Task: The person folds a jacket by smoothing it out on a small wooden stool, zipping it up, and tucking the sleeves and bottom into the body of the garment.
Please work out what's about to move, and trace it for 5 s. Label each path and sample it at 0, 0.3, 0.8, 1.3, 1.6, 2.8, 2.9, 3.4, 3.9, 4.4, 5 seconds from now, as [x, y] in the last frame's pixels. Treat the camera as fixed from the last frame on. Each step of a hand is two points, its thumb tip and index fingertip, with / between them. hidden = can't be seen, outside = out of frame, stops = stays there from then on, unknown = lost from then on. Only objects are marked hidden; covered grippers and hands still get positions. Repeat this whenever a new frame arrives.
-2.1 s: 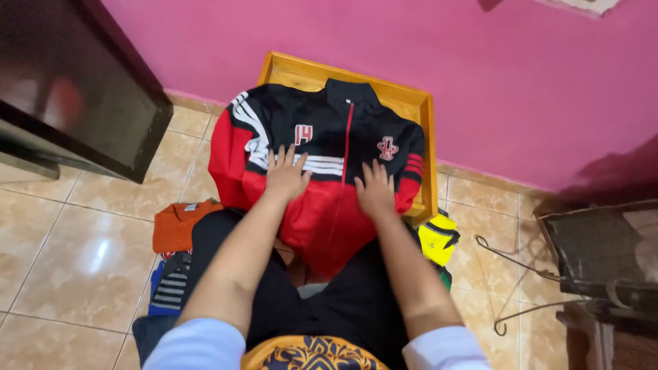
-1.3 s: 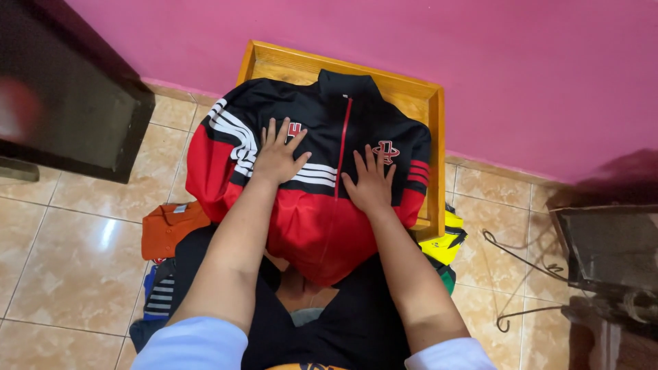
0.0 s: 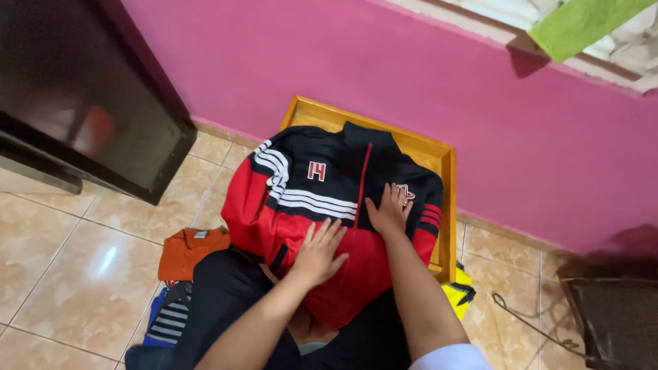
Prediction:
red and black track jacket: [335, 214] [337, 220] [339, 212] [337, 208] [337, 219] [337, 216] [336, 217] [343, 222] [341, 217] [338, 209] [332, 201]
right hand: [367, 199]/[387, 185] [369, 220]/[389, 204] [417, 249]/[434, 241] [411, 250]/[421, 255] [435, 255]/[438, 256] [388, 256]/[389, 257] [395, 258]/[392, 258] [470, 252]/[470, 259] [413, 264]/[415, 256] [380, 224]/[393, 208] [384, 210]/[407, 196]

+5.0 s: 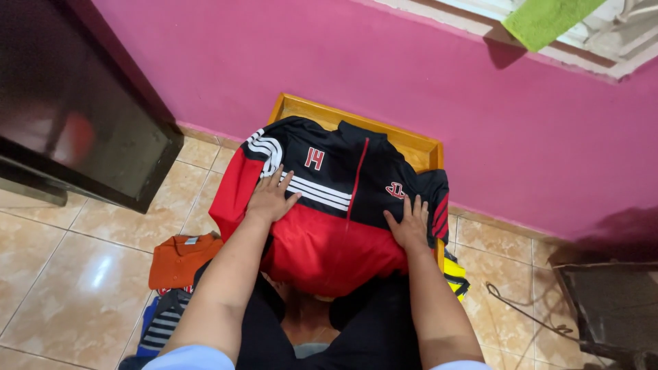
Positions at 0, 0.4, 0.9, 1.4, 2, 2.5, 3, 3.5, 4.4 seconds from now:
red and black track jacket: [331, 203] [331, 206] [322, 218] [326, 219] [322, 224] [329, 218] [330, 223] [332, 221] [335, 225]
left hand: [300, 194]/[291, 174] [301, 196]/[292, 176] [324, 255]/[324, 234] [280, 244]/[276, 222] [319, 282]/[324, 246] [278, 252]/[278, 222] [314, 286]/[322, 252] [346, 270]/[343, 238] [331, 271]/[337, 244]
right hand: [385, 210]/[407, 196] [387, 211]/[406, 196] [337, 245]/[344, 229] [392, 255]/[402, 244] [344, 265]/[347, 241] [387, 263]/[391, 245] [346, 272]/[352, 241] stops

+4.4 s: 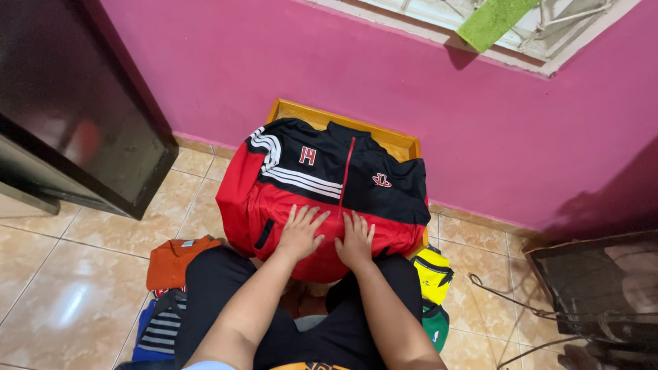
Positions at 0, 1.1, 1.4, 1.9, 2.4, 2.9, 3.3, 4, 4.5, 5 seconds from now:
left hand: [324, 237]/[328, 213] [308, 249]/[314, 220] [302, 249]/[305, 219] [296, 241]/[297, 214] [298, 244]/[297, 216] [298, 246]/[298, 217] [297, 247]/[297, 218] [297, 247]/[297, 217] [303, 248]/[309, 222] [309, 252]/[315, 223]
right hand: [336, 239]/[344, 213] [340, 235]/[345, 216] [339, 235]/[345, 216] [342, 236]/[347, 218] [340, 236]/[347, 220] [341, 237]/[347, 219] [341, 236]/[347, 219] [341, 238]/[347, 220] [339, 240]/[350, 218] [325, 252]/[335, 220]

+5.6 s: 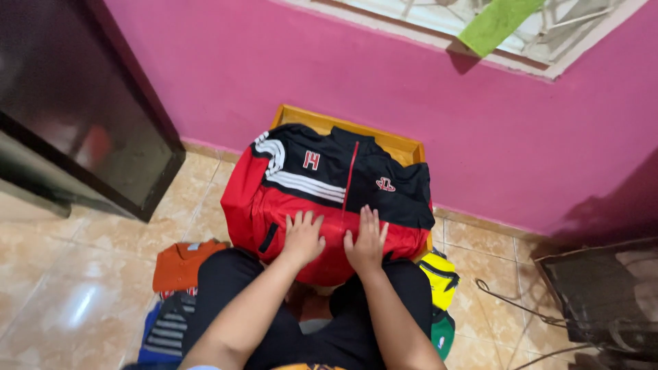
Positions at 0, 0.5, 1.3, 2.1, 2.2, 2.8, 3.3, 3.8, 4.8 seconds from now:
left hand: [322, 239]/[322, 217] [338, 237]/[345, 216] [332, 241]/[334, 218] [343, 230]/[339, 204] [336, 240]/[332, 216] [327, 241]/[326, 216] [326, 242]/[326, 215] [338, 248]/[346, 219] [336, 253]/[343, 223]
right hand: [349, 234]/[362, 208] [344, 242]/[355, 211] [336, 247]/[346, 222] [342, 246]/[353, 222] [349, 237]/[367, 212] [349, 233]/[371, 207] [343, 244]/[358, 217] [342, 245]/[351, 218] [339, 254]/[346, 222]

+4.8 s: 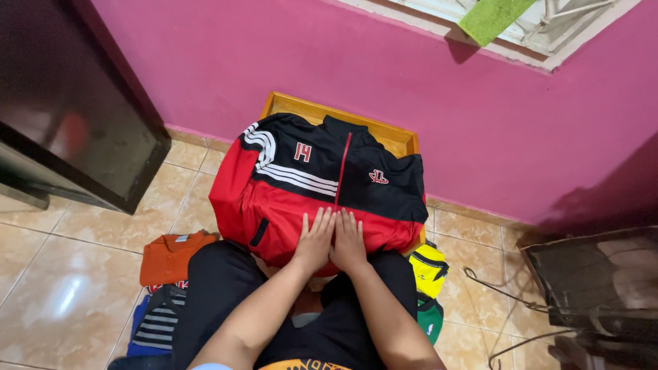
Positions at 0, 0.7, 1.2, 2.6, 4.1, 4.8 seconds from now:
left hand: [328, 245]/[335, 214] [290, 227]/[280, 199] [325, 249]/[328, 216] [304, 237]/[308, 211] [297, 222]/[288, 197] [303, 239]/[306, 210]
right hand: [331, 246]/[338, 213] [368, 234]/[388, 219] [331, 248]/[344, 217] [339, 240]/[349, 216] [370, 228]/[395, 206] [338, 232]/[351, 204]

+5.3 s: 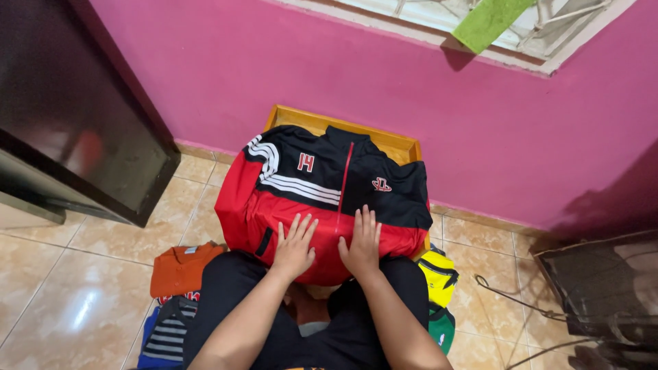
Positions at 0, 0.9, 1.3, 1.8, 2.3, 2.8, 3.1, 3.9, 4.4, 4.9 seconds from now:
left hand: [312, 251]/[317, 222] [312, 251]/[316, 221] [322, 246]/[319, 219] [325, 248]/[325, 220] [291, 226]/[283, 207] [331, 258]/[335, 229] [323, 246]/[327, 223] [330, 250]/[328, 225] [303, 235]/[301, 214] [322, 249]/[320, 222]
right hand: [343, 239]/[357, 209] [340, 252]/[350, 222] [350, 239]/[365, 211] [337, 254]/[346, 222] [380, 248]/[396, 232] [335, 258]/[342, 227] [342, 253]/[351, 225] [338, 256]/[343, 225] [351, 249]/[362, 226] [341, 247]/[351, 217]

